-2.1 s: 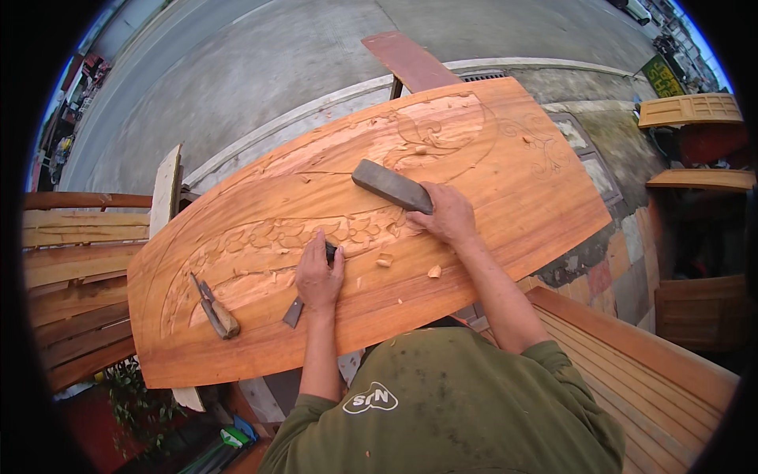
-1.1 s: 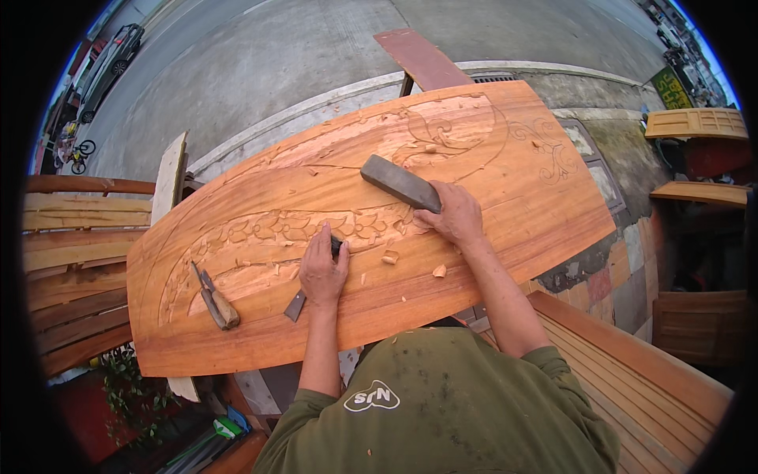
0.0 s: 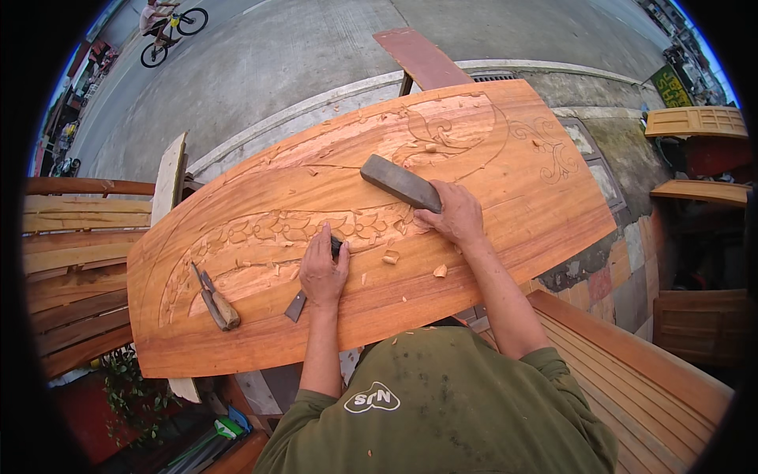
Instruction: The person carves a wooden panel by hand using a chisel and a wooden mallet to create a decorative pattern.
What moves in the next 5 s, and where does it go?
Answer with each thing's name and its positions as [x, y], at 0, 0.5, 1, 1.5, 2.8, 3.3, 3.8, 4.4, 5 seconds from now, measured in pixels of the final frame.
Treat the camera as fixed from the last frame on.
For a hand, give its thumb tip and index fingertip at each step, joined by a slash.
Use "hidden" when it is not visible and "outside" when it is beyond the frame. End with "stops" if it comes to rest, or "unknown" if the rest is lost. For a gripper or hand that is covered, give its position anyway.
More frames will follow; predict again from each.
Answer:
dark wooden block mallet: [400, 184] [401, 184] [400, 184] [401, 183] hidden [400, 183] [401, 183] [402, 183] [463, 155]

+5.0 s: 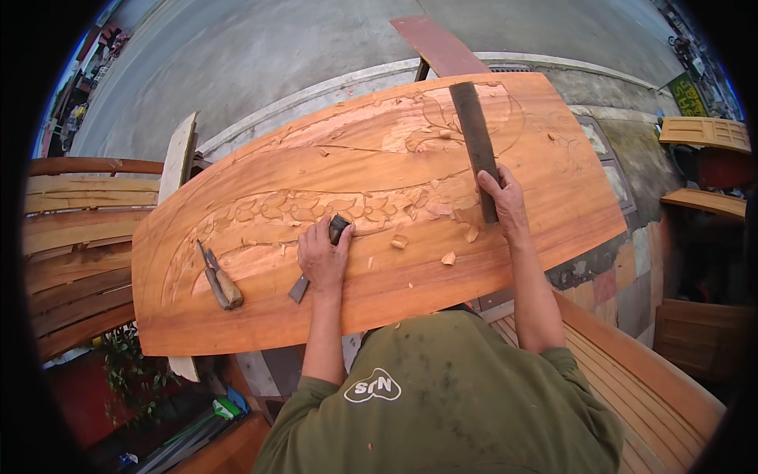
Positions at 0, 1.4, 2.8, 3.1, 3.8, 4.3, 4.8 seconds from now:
dark wooden block mallet: [475, 142] [550, 171] stops
left hand: [350, 227]/[328, 217] [351, 249]/[339, 226] stops
right hand: [471, 177]/[478, 174] [528, 188]/[531, 186] stops

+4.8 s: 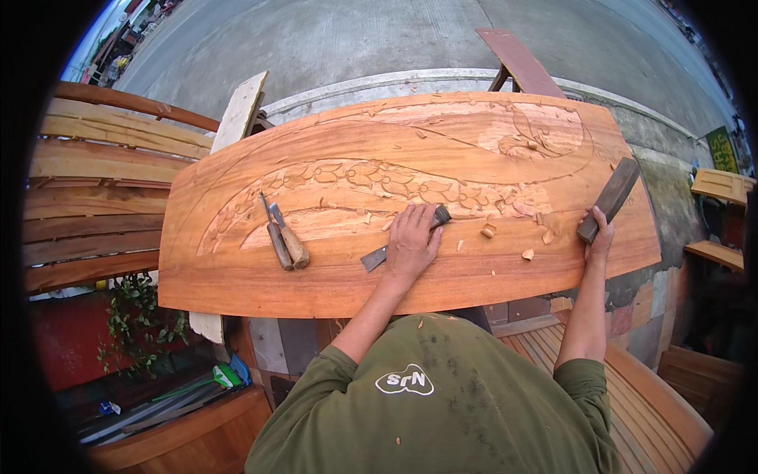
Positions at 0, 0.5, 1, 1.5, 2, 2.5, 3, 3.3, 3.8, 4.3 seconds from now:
loose wood chips: [488, 231] [488, 231] [488, 231] [490, 230] [540, 232] [551, 264] [496, 255] hidden hidden hidden

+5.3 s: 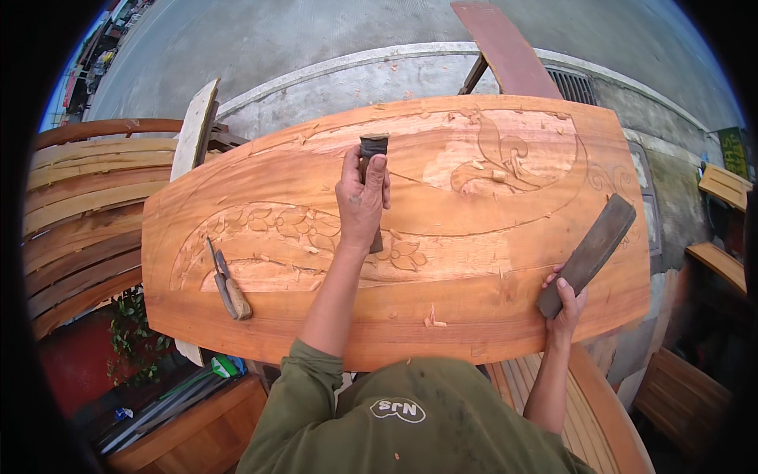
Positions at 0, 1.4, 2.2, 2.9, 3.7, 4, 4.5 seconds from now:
dark wooden block mallet: [591, 252] [517, 87] [505, 41] [505, 30] [508, 32] [517, 29] [480, 49]
wide flat chisel with black-capped handle: [374, 193] [417, 104] [421, 109] [423, 112] [427, 116] stops
left hand: [378, 156]/[377, 151] [417, 64]/[426, 73] [427, 72]/[432, 88] [432, 73]/[437, 90] [439, 75]/[448, 91] [440, 76]/[448, 93] [442, 82]/[450, 98]
right hand: [564, 280]/[569, 261] [499, 128]/[509, 116] [476, 47]/[488, 20] [485, 47]/[490, 25] [493, 50]/[492, 25] [503, 54]/[504, 21] [497, 65]/[497, 28]

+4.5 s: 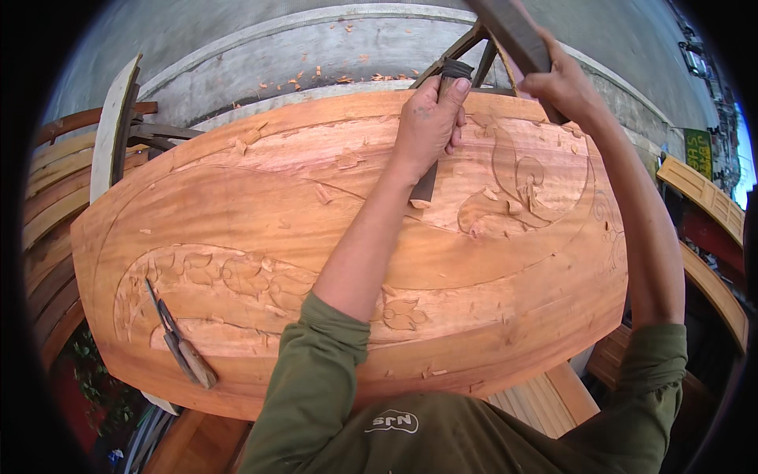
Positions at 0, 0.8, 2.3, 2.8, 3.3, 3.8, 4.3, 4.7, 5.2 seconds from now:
dark wooden block mallet: [519, 41] [492, 84] [580, 75] [528, 39] [567, 43] [546, 26] [544, 38] [532, 31] [459, 46]
wide flat chisel with black-capped handle: [438, 132] [434, 144] [407, 116] [435, 125] [432, 129] [429, 128] [429, 131] [427, 133] [434, 134]
left hand: [474, 82]/[472, 102] [465, 89]/[464, 106] [408, 56]/[416, 66] [453, 69]/[449, 87] [450, 72]/[448, 89] [451, 73]/[445, 87] [450, 78]/[444, 91] [449, 78]/[446, 92] [453, 84]/[449, 100]
right hand: [540, 71]/[547, 23] [530, 108]/[520, 50] [555, 76]/[580, 24] [531, 63]/[525, 11] [546, 7]/outside [536, 43]/[539, 6] [524, 43]/outside [528, 53]/[522, 6] [515, 82]/[478, 23]

